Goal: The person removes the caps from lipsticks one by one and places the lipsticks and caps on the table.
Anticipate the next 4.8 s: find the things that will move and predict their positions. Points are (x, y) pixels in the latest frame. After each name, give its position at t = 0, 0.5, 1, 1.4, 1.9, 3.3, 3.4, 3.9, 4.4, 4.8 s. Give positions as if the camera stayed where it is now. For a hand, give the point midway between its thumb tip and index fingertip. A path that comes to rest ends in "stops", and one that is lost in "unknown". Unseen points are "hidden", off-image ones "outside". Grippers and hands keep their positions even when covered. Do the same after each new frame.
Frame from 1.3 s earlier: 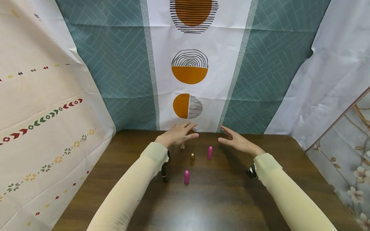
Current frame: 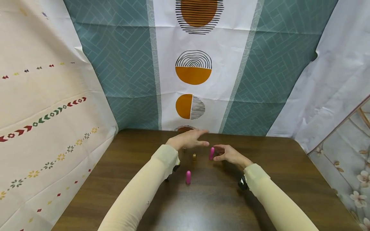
pink lipstick base: (212, 157) (212, 156) (212, 156) (212, 155) (212, 153) (208, 147) (208, 147) (207, 144) stops
pink lipstick cap: (212, 151) (212, 150) (213, 150) (213, 150) (213, 149) (209, 141) (209, 141) (208, 137) (208, 135) (207, 134)
right hand: (212, 153) (210, 155) (209, 158) (209, 157) (209, 156) (205, 150) (204, 150) (203, 147) (203, 145) (204, 143)

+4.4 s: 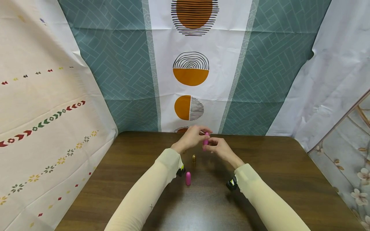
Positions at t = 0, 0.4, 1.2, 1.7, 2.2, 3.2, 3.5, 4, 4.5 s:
pink lipstick base: (206, 143) (206, 142) (206, 141) (208, 140) (208, 140) (214, 142) (220, 141) (230, 139) (235, 144)
pink lipstick cap: (207, 136) (206, 134) (206, 133) (208, 132) (208, 132) (208, 127) (212, 129) (220, 134) (224, 144)
left hand: (209, 135) (209, 134) (208, 132) (209, 130) (209, 130) (209, 123) (213, 126) (222, 132) (227, 141)
right hand: (202, 146) (203, 144) (204, 142) (205, 141) (205, 142) (211, 144) (216, 142) (227, 142) (232, 146)

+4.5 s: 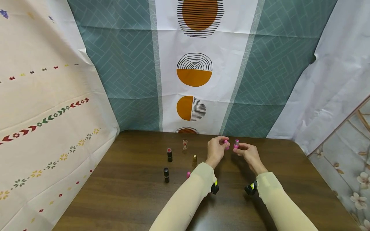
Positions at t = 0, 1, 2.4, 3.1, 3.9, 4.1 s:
pink lipstick base: (236, 145) (239, 154) stops
pink lipstick cap: (226, 144) (227, 153) stops
left hand: (228, 141) (229, 152) (228, 140) (218, 125) (201, 124) (198, 125)
right hand: (233, 147) (236, 158) (235, 141) (234, 125) (222, 128) (218, 131)

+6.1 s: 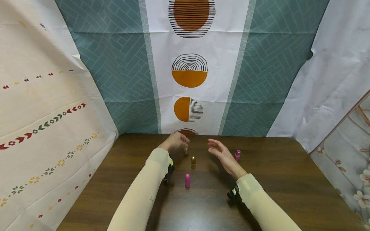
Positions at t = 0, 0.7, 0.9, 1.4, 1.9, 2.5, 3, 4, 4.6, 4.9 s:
rose-gold lipstick base: (186, 151) (195, 148) (196, 147) (198, 149) (202, 146) (204, 145) (205, 145) (215, 143) (230, 145) (235, 151)
clear lipstick cap: (186, 146) (194, 143) (195, 142) (197, 143) (203, 137) (204, 137) (202, 134) (205, 137) (216, 151) (221, 159)
left hand: (187, 145) (195, 141) (196, 140) (199, 140) (205, 134) (206, 134) (202, 126) (206, 129) (220, 145) (225, 153)
right hand: (207, 145) (202, 146) (200, 147) (198, 148) (200, 147) (200, 146) (202, 148) (213, 146) (228, 149) (233, 155)

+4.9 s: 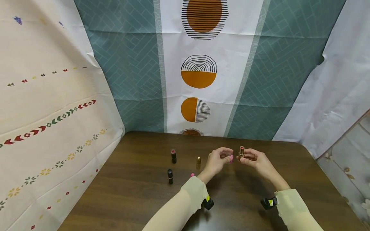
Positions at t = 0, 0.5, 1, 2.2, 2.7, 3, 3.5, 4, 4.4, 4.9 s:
rose-gold lipstick base: (242, 153) (243, 161) (245, 164) stops
clear lipstick cap: (228, 160) (229, 168) (231, 168) (234, 167) stops
left hand: (232, 154) (233, 162) (234, 164) (238, 165) (238, 158) (237, 154) (235, 146) (224, 140) (212, 143) (204, 146)
right hand: (239, 157) (241, 166) (243, 169) (242, 170) (245, 164) (246, 154) (241, 148) (235, 145) (227, 145) (216, 150)

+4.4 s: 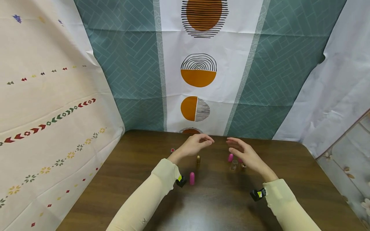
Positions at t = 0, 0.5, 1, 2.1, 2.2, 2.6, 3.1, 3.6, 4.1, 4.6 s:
gold bullet-shaped lipstick: (198, 161) (198, 161) (198, 161) (199, 162) (199, 162) (198, 162) (199, 162) (200, 161) (202, 157) (203, 153)
left hand: (211, 142) (203, 145) (200, 146) (201, 158) (201, 158) (201, 160) (200, 159) (201, 153) (204, 149) (205, 145)
right hand: (227, 144) (216, 149) (209, 152) (206, 159) (206, 159) (203, 161) (201, 162) (199, 163) (200, 160) (200, 157)

